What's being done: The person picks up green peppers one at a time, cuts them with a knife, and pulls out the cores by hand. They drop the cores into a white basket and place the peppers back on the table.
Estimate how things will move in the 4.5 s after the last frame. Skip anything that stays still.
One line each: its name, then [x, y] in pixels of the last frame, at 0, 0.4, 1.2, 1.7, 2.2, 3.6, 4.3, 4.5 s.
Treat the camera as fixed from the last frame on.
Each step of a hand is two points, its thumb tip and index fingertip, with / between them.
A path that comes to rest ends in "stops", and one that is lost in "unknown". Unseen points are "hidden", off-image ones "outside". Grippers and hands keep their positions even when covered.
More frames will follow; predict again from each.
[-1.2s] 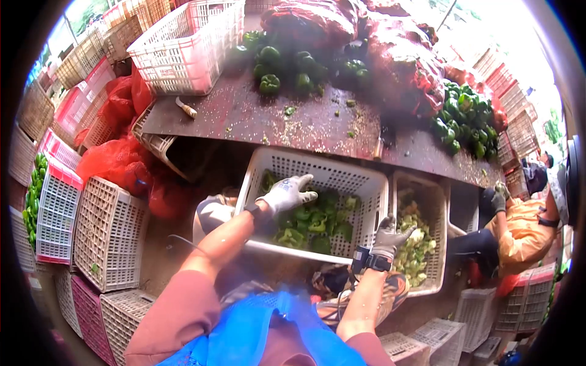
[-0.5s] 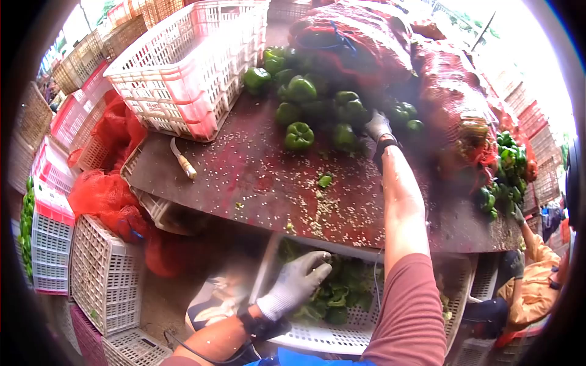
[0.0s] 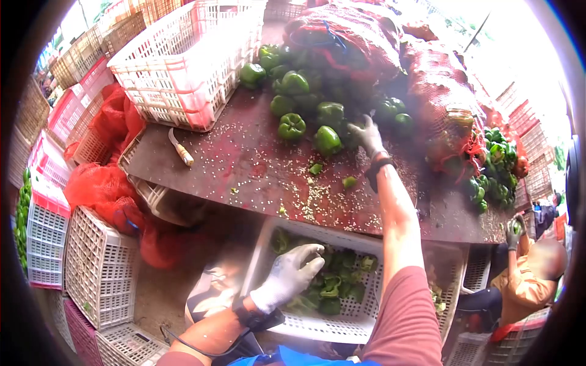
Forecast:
green bell pepper: [353, 134] [352, 161] [335, 275] [324, 256] [319, 290] [343, 301] [340, 290] [344, 311]
left hand: [320, 258]/[320, 246] [298, 225]/[314, 226] [343, 274]/[333, 259] [328, 262]/[321, 249] [311, 274]/[332, 255] [344, 299]/[347, 297] [343, 294]/[343, 280] [347, 306]/[346, 300]
right hand: [348, 127]/[362, 116] [345, 173]/[357, 139] [356, 273]/[351, 257] [349, 242]/[333, 241] [376, 275]/[374, 269] [343, 304]/[345, 296] [346, 309]/[351, 303] [352, 309]/[348, 304]

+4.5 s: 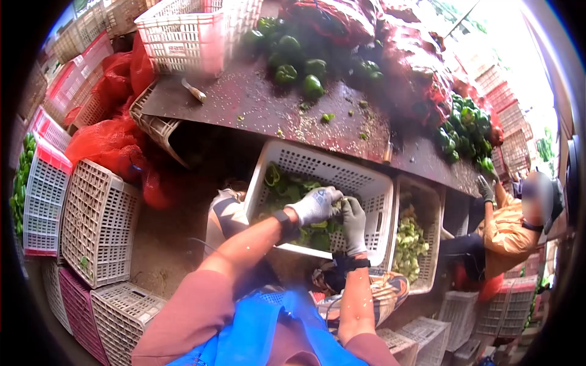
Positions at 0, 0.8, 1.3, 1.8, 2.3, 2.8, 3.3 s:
green bell pepper: [312, 87] [316, 84] [341, 129] [352, 188] [338, 188] [316, 200] [337, 190]
left hand: [338, 203]/[337, 200] [344, 100]/[327, 92] [346, 130]/[343, 116] [365, 194]/[357, 174] [350, 191]/[338, 180] [328, 181]/[327, 182] [341, 193]/[336, 209]
right hand: [343, 198]/[339, 199] [330, 217]/[332, 211] [357, 174]/[356, 169] [375, 182]/[362, 173] [353, 179]/[342, 179] [332, 182]/[331, 186] [356, 186]/[350, 183]

